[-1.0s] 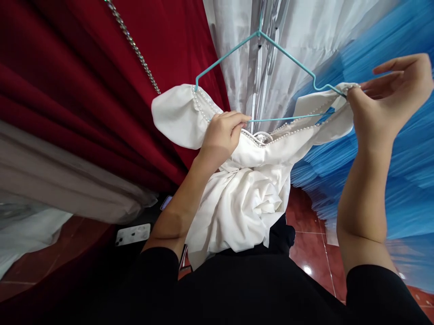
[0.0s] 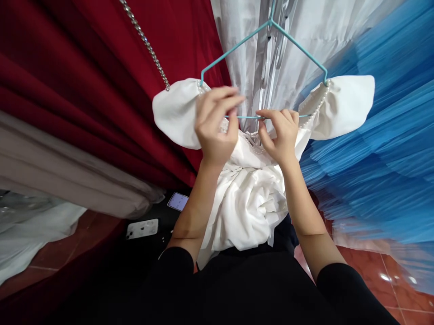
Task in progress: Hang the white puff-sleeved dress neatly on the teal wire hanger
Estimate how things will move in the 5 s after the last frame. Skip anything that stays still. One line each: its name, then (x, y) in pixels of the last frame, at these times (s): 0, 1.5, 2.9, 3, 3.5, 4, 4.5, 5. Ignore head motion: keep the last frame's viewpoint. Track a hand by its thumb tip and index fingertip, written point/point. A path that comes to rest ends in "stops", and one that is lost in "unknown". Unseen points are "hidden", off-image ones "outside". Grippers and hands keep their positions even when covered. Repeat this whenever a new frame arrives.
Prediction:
white puff-sleeved dress: (250, 179) (253, 183) (249, 184) (248, 186) (240, 185) (244, 184) (248, 183) (251, 174)
left hand: (234, 106)/(245, 100) (240, 120)/(246, 118) (230, 128)/(236, 128) (218, 136)/(223, 133) (141, 108)/(133, 94) (207, 72)/(199, 55) (255, 120)/(271, 119) (251, 121)/(265, 122)
right hand: (262, 124)/(253, 116) (315, 93)/(322, 66) (285, 120)/(281, 116) (285, 121)/(285, 118) (273, 126)/(277, 129) (270, 131)/(275, 134) (282, 134)/(289, 135) (353, 101)/(366, 104)

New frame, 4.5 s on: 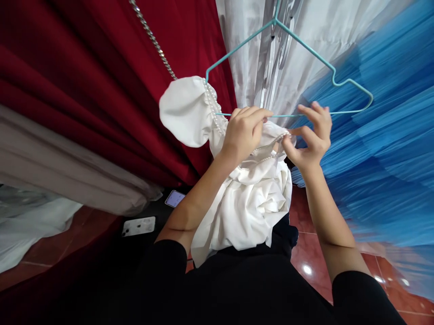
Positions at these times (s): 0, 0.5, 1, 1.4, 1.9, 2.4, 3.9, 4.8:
white puff-sleeved dress: (248, 183) (250, 175) (250, 175) (249, 179) (244, 177) (243, 179) (252, 183) (249, 188)
teal wire hanger: (274, 76) (264, 78) (264, 79) (268, 80) (273, 78) (273, 78) (265, 78) (272, 81)
left hand: (256, 121)/(272, 121) (253, 122)/(266, 123) (251, 123)/(265, 125) (253, 120)/(262, 121) (183, 92)/(190, 75) (178, 112)/(182, 103) (236, 123)/(245, 121) (243, 125)/(255, 120)
right hand: (283, 136)/(290, 137) (354, 105)/(366, 109) (336, 72)/(341, 72) (259, 131)/(256, 110) (267, 129)/(258, 120) (268, 128)/(259, 119) (333, 94)/(333, 87) (278, 125)/(273, 122)

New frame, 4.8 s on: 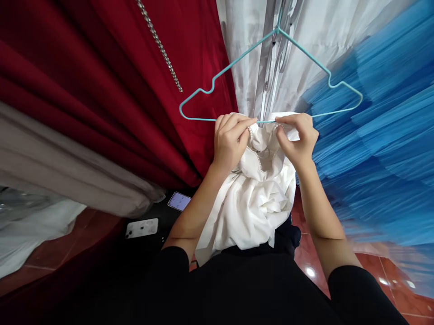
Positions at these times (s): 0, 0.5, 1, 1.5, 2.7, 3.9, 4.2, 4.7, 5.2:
white puff-sleeved dress: (252, 188) (247, 184) (249, 187) (252, 185) (251, 179) (246, 181) (253, 183) (259, 181) (257, 180)
teal wire hanger: (273, 83) (276, 81) (278, 82) (278, 82) (271, 82) (265, 79) (272, 77) (272, 80) (267, 80)
left hand: (245, 126)/(257, 121) (180, 127)/(171, 123) (216, 77)/(208, 66) (261, 121)/(268, 121) (252, 125)/(261, 128) (216, 129)/(219, 126) (238, 122)/(244, 121) (239, 124)/(247, 123) (236, 120)/(243, 122)
right hand: (280, 126)/(275, 123) (283, 124)/(273, 121) (281, 124)/(272, 122) (283, 126)/(274, 124) (259, 132)/(254, 118) (262, 136)/(250, 136) (263, 135)/(252, 134) (322, 94)/(333, 82) (359, 93)/(360, 91)

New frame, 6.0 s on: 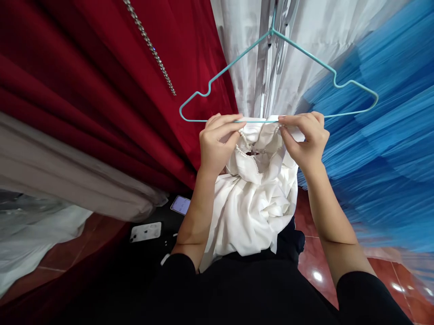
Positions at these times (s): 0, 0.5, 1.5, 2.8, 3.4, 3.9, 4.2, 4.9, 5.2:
white puff-sleeved dress: (254, 190) (244, 188) (254, 186) (251, 182) (248, 180) (251, 187) (255, 186) stops
teal wire hanger: (273, 84) (272, 83) (270, 83) (266, 83) (263, 82) (265, 81) (269, 81) (261, 80) (265, 80)
left hand: (236, 131)/(244, 129) (164, 110)/(152, 116) (254, 126)/(264, 128) (227, 115)/(231, 103) (153, 104)/(148, 112) (231, 128)/(238, 128) (232, 128)/(241, 122) (231, 122)/(233, 122) (233, 121)/(234, 122)
right hand: (281, 126)/(276, 125) (288, 128)/(279, 125) (317, 134)/(316, 131) (263, 129)/(260, 132) (267, 126)/(257, 125) (269, 129)/(257, 123) (287, 118)/(281, 109) (345, 87)/(344, 83) (337, 117)/(339, 116)

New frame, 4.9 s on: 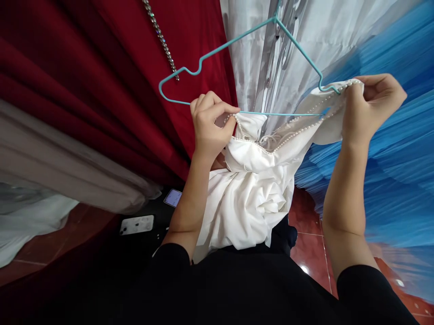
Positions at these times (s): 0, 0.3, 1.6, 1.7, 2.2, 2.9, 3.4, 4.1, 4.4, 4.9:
white puff-sleeved dress: (252, 179) (253, 179) (245, 185) (247, 185) (251, 182) (255, 176) (252, 177) (245, 175) (247, 180) (254, 180)
teal wire hanger: (267, 74) (271, 74) (282, 79) (284, 79) (281, 76) (272, 78) (277, 76) (273, 78) (268, 75) (273, 76)
left hand: (233, 116)/(236, 115) (235, 115)/(237, 116) (219, 62)/(194, 60) (232, 70)/(216, 67) (255, 120)/(265, 123) (249, 123)/(261, 125) (238, 107)/(245, 110) (148, 67)/(142, 74) (224, 122)/(223, 123) (244, 119)/(251, 118)
right hand: (348, 88)/(347, 84) (337, 117)/(339, 116) (283, 125)/(275, 125) (283, 125)/(275, 126) (301, 136)/(299, 134) (337, 84)/(346, 69) (264, 127)/(257, 117) (265, 129)/(255, 119) (262, 128)/(251, 117) (317, 99)/(325, 79)

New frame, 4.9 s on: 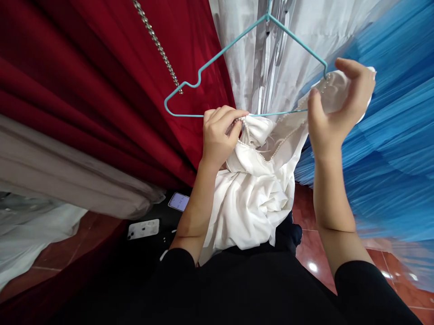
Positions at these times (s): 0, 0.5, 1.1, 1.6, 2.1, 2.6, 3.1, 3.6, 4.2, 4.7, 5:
white puff-sleeved dress: (254, 181) (252, 180) (251, 186) (248, 188) (243, 186) (250, 184) (253, 174) (250, 176) (245, 177) (244, 179) (251, 184)
teal wire hanger: (265, 74) (254, 74) (269, 74) (276, 75) (276, 76) (275, 74) (265, 76) (264, 77) (268, 75) (260, 75) (261, 73)
left hand: (239, 120)/(247, 118) (227, 119)/(236, 119) (239, 120)/(249, 119) (202, 138)/(200, 134) (196, 55)/(178, 56) (253, 120)/(262, 123) (243, 122)/(254, 125) (244, 122)/(254, 124) (203, 91)/(197, 84) (174, 109)/(169, 116) (239, 131)/(243, 131)
right hand: (312, 94)/(318, 74) (344, 89)/(341, 78) (273, 129)/(266, 120) (275, 123)/(268, 118) (274, 123)/(267, 120) (272, 131)/(267, 129) (379, 94)/(379, 89) (303, 91)/(300, 93) (264, 127)/(253, 119) (262, 129)/(251, 117) (260, 129)/(249, 116)

